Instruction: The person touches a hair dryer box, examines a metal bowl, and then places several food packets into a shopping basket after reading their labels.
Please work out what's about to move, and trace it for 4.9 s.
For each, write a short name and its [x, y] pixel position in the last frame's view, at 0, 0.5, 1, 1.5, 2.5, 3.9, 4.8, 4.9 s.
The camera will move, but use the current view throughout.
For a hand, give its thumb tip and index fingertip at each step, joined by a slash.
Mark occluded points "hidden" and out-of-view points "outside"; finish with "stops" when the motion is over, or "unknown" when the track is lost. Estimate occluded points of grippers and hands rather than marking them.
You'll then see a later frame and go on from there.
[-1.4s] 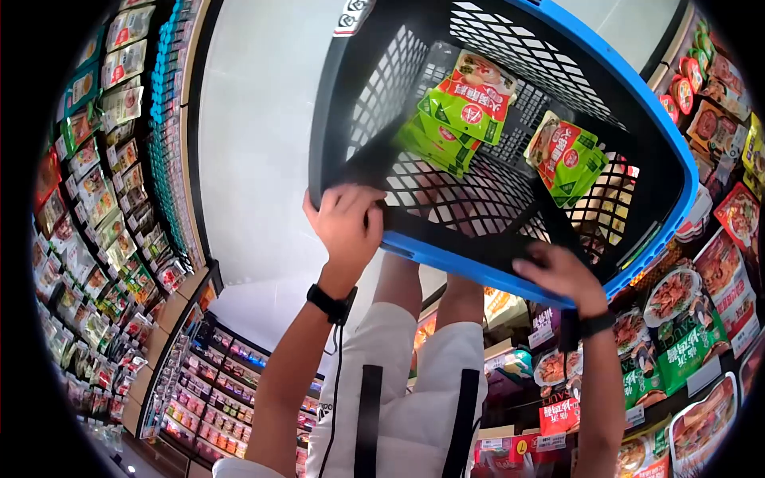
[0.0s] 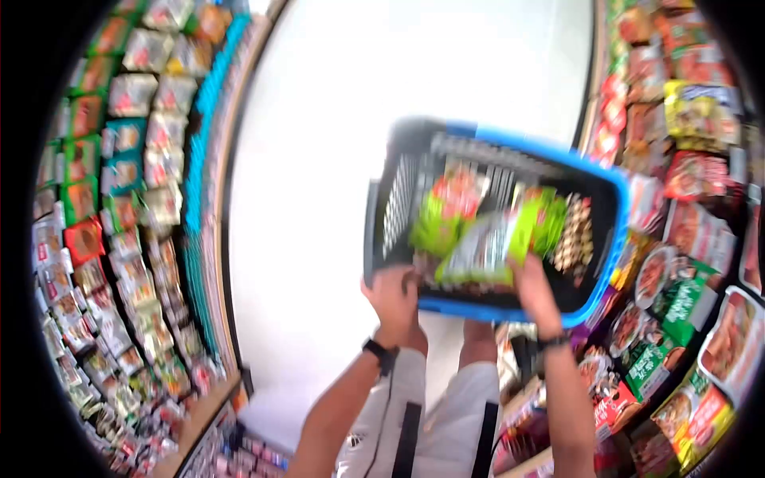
green hot pot dipping sauce packet: [488, 247] outside outside outside outside outside hidden hidden
left hand: [411, 283]/[410, 271] outside unknown
right hand: [507, 245]/[501, 244] outside outside unknown

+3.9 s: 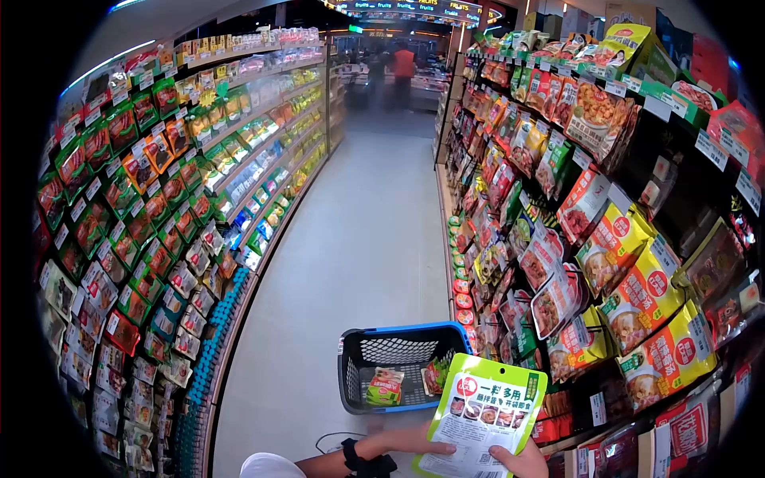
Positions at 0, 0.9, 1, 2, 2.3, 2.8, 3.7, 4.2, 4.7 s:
green hot pot dipping sauce packet: [480, 421] [438, 314] [451, 304] [373, 377] [369, 386] [380, 364] [442, 312] [447, 297] [444, 285]
green hot pot dipping sauce packet: [435, 376] [435, 376] [435, 376] [435, 376] [436, 374] [434, 370] [389, 337] [397, 313] [388, 301]
left hand: [454, 445]/[460, 425] [407, 324]/[417, 316] [418, 329]/[426, 310] [384, 384]/[379, 381] [379, 391]/[372, 390] [386, 369]/[383, 370] [397, 310]/[406, 312] [378, 293]/[394, 293] [372, 282]/[375, 283]
right hand: [489, 452]/[496, 432] [427, 352]/[430, 353] [438, 336]/[442, 336] [434, 374]/[439, 373] [426, 371]/[434, 371] [435, 356]/[436, 359] [455, 272]/[443, 275] [432, 315]/[441, 305] [433, 305]/[442, 295]

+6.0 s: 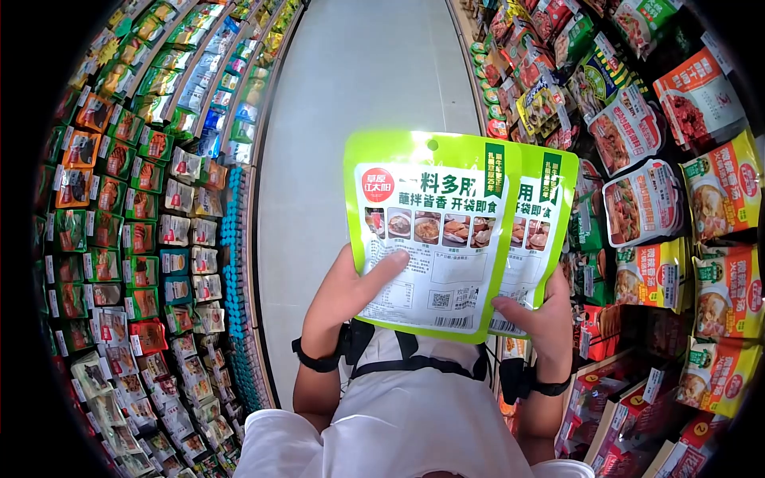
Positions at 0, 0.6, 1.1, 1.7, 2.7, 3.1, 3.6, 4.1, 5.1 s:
green hot pot dipping sauce packet: [532, 233] [528, 234] [537, 233] [542, 234] [543, 233] [598, 249] [618, 304] [624, 381] [539, 475]
green hot pot dipping sauce packet: [428, 234] [423, 231] hidden hidden [429, 229] [499, 235] [550, 258] [555, 328] hidden
right hand: [496, 300]/[516, 251] [491, 297]/[511, 251] [496, 298]/[517, 253] [496, 298]/[519, 253] [498, 297]/[517, 257] [540, 307]/[567, 264] [580, 323]/[578, 307] [606, 410]/[608, 395] outside/[558, 470]

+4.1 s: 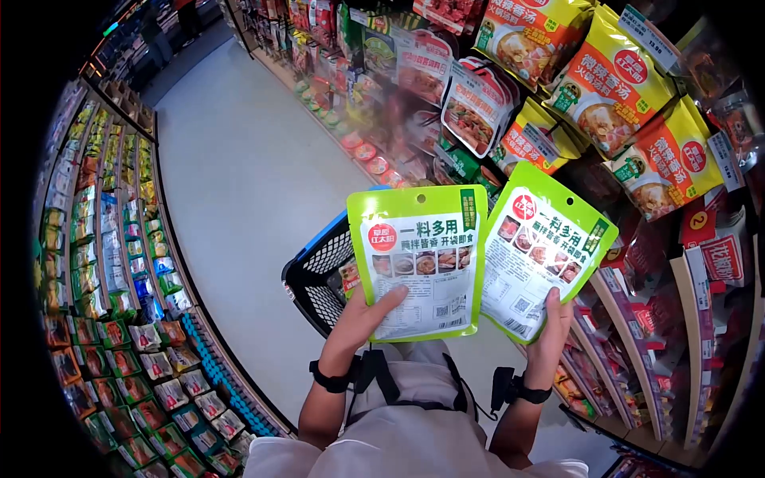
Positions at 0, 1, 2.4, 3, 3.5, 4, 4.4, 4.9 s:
green hot pot dipping sauce packet: [544, 253] [519, 381] [382, 244] [403, 248] stops
green hot pot dipping sauce packet: [417, 263] hidden [310, 315] [323, 328] [325, 329] [323, 319] [303, 302] [290, 290]
green hot pot dipping sauce packet: [350, 278] [350, 278] [350, 278] [350, 278] [352, 279] [338, 279] [322, 254] [245, 243]
left hand: [402, 289]/[405, 272] [461, 388]/[503, 380] [312, 325]/[313, 326] [326, 334]/[328, 337] [329, 335]/[329, 336] [328, 326]/[327, 325] [306, 314]/[308, 312] [263, 282]/[258, 271]
right hand: [553, 290]/[548, 276] [531, 404]/[562, 373] [394, 253]/[394, 253] [406, 268]/[408, 263] [365, 292]/[364, 279] [351, 273]/[353, 273] [343, 259]/[344, 261] [262, 246]/[258, 253]

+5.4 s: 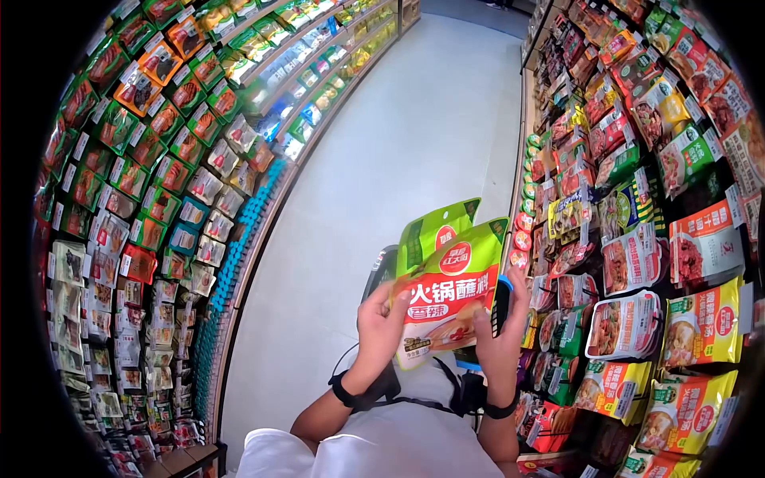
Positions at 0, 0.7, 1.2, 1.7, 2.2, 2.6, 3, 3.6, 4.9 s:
green hot pot dipping sauce packet: [448, 293] [442, 273] [437, 260] [441, 252] [484, 282] [570, 379] [553, 477] outside outside
green hot pot dipping sauce packet: [430, 229] [477, 283] [532, 275] [615, 293] [586, 336] [563, 365] [540, 446] [543, 466] [562, 468]
left hand: [409, 295]/[413, 282] [424, 288]/[436, 276] [410, 270]/[423, 265] [390, 261]/[407, 254] [466, 311]/[462, 288] [508, 407]/[535, 381] [556, 433]/[569, 412] [537, 463]/[542, 454] [563, 459]/[563, 454]
right hand: [470, 314]/[498, 278] [510, 304]/[504, 285] [579, 301]/[578, 291] [642, 327]/[643, 303] [537, 285]/[542, 276] [532, 386]/[550, 381] [536, 463]/[539, 452] outside/[553, 475] outside

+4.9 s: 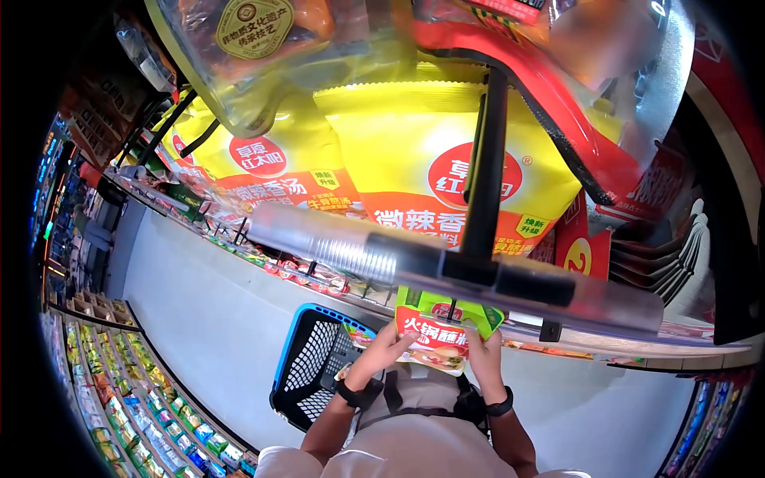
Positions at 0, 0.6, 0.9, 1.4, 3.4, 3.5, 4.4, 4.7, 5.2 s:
green hot pot dipping sauce packet: [491, 318] hidden hidden hidden hidden hidden [163, 473] [162, 468] [179, 470]
left hand: [416, 335]/[418, 326] [431, 253]/[429, 245] [431, 250]/[433, 245] [449, 232]/[447, 224] unknown
right hand: [468, 325]/[465, 317] [480, 249]/[483, 240] [457, 243]/[464, 232] [471, 236]/[480, 225] unknown

